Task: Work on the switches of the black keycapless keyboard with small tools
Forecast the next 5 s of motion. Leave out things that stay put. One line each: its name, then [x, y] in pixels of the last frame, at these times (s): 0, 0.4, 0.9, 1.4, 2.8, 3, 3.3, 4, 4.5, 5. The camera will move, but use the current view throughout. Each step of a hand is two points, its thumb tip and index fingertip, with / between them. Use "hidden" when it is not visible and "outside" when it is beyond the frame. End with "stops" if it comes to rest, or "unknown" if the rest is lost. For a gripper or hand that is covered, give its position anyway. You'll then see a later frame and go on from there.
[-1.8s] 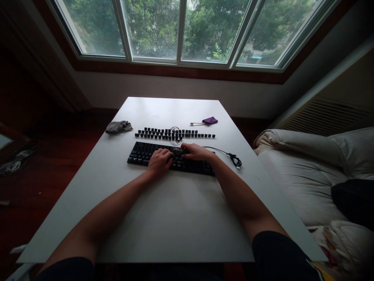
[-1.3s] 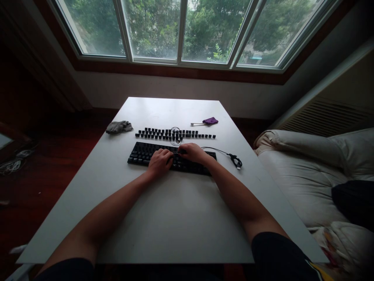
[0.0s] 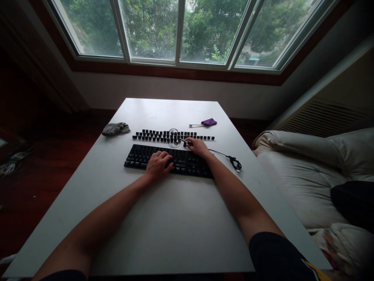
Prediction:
wire keycap puller: [189, 142] [188, 143] [187, 143] [188, 143] [189, 141] [190, 141] [191, 140] [190, 131] [189, 131] [192, 135]
right hand: [187, 146]/[185, 141] [187, 147]/[183, 142] [186, 148]/[186, 144] [186, 147]/[187, 143] [187, 141]/[185, 143] [188, 140]/[185, 142] [189, 139]/[186, 141] [191, 133]/[192, 135] [191, 132]/[192, 124] [188, 136]/[191, 135]

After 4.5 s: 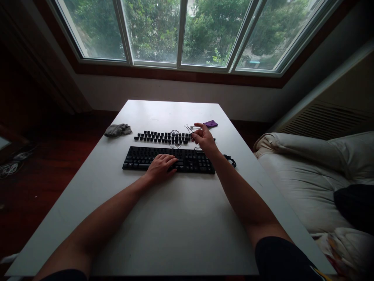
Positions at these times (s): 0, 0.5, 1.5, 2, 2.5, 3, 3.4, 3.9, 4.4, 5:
wire keycap puller: [191, 132] [194, 136] [188, 146] [193, 150] [190, 151] [190, 149] [191, 148] [191, 149] [190, 155] [190, 154]
right hand: [193, 134]/[195, 126] [191, 137]/[193, 136] [189, 152]/[189, 151] [191, 155]/[190, 154] [188, 154]/[190, 155] [189, 154]/[192, 157] [191, 151]/[192, 152] [186, 156]/[188, 156] [184, 160]/[184, 161] [183, 161]/[182, 161]

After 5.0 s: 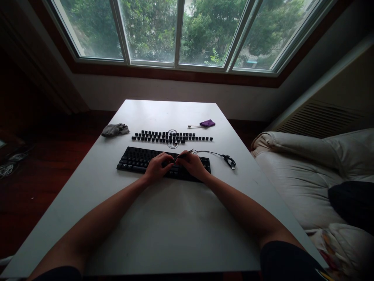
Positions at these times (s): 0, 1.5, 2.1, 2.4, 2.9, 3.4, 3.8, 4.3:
wire keycap puller: [186, 153] [190, 149] [181, 155] [184, 160] [179, 166] [181, 153] stops
right hand: [178, 160]/[178, 160] [188, 152]/[185, 154] [181, 158]/[179, 158] [185, 165]/[183, 164] [184, 171]/[182, 170] [180, 162]/[178, 161] stops

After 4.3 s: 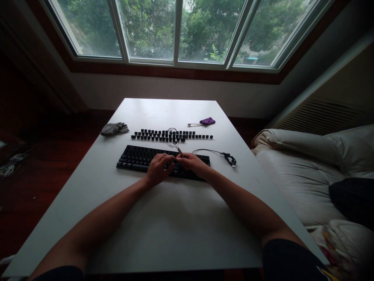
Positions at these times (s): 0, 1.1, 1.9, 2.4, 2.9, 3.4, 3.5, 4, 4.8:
black keyboard: [164, 162] [164, 162] [164, 162] [164, 162] [164, 162] [165, 161] [166, 161] [171, 159] [170, 157]
wire keycap puller: [180, 151] [179, 153] [180, 154] [180, 156] [180, 160] [179, 160] [180, 158] [189, 150] [189, 138]
black keycap: hidden [176, 158] [175, 158] [176, 157] [176, 157] [176, 157] [178, 155] [185, 148] [188, 139]
right hand: [177, 159]/[178, 162] [178, 160]/[178, 163] [177, 160]/[178, 162] [177, 162]/[177, 158] [177, 163]/[175, 158] [178, 162]/[176, 157] [179, 161]/[177, 156] [186, 152]/[185, 148] [189, 141]/[190, 138]

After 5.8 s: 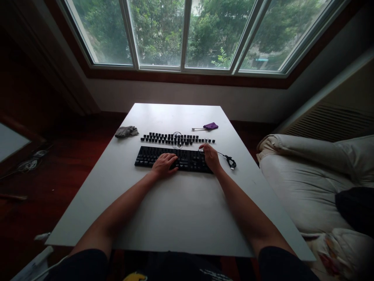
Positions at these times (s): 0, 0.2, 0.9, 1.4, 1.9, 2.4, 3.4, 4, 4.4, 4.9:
wire keycap puller: [206, 144] [204, 147] [201, 149] [195, 152] [196, 152] [197, 151] [196, 153] [203, 149] [195, 153] [192, 155]
left hand: [176, 167]/[178, 158] [176, 166]/[178, 157] [188, 169]/[190, 159] [185, 169]/[189, 160] [185, 169]/[189, 160] [185, 169]/[189, 160] [185, 169]/[189, 160] [184, 169]/[189, 161] [185, 165]/[186, 158] [184, 165]/[186, 161]
right hand: [205, 146]/[199, 148] [204, 147]/[199, 149] [198, 151]/[197, 151] [193, 154]/[192, 154] [194, 154]/[192, 153] [196, 153]/[194, 153] [194, 157]/[191, 156] [201, 150]/[200, 149] [192, 157]/[192, 155] [189, 158]/[188, 156]

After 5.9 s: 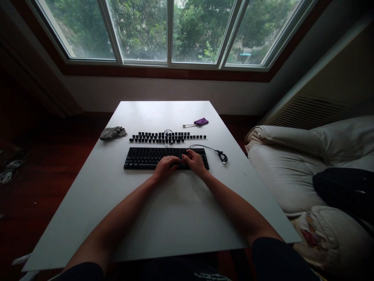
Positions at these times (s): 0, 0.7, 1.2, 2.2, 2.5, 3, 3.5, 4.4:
wire keycap puller: [187, 153] [189, 153] [187, 156] [191, 145] [192, 138] [191, 138] [191, 133] [190, 145]
black keycap: [180, 159] [174, 157] [177, 157] [185, 145] [187, 140] stops
right hand: [183, 155]/[184, 157] [188, 156]/[188, 153] [183, 158]/[182, 158] [186, 146]/[188, 146] [188, 140]/[189, 139] [187, 139]/[188, 139] [191, 135]/[188, 138] [188, 148]/[187, 148]

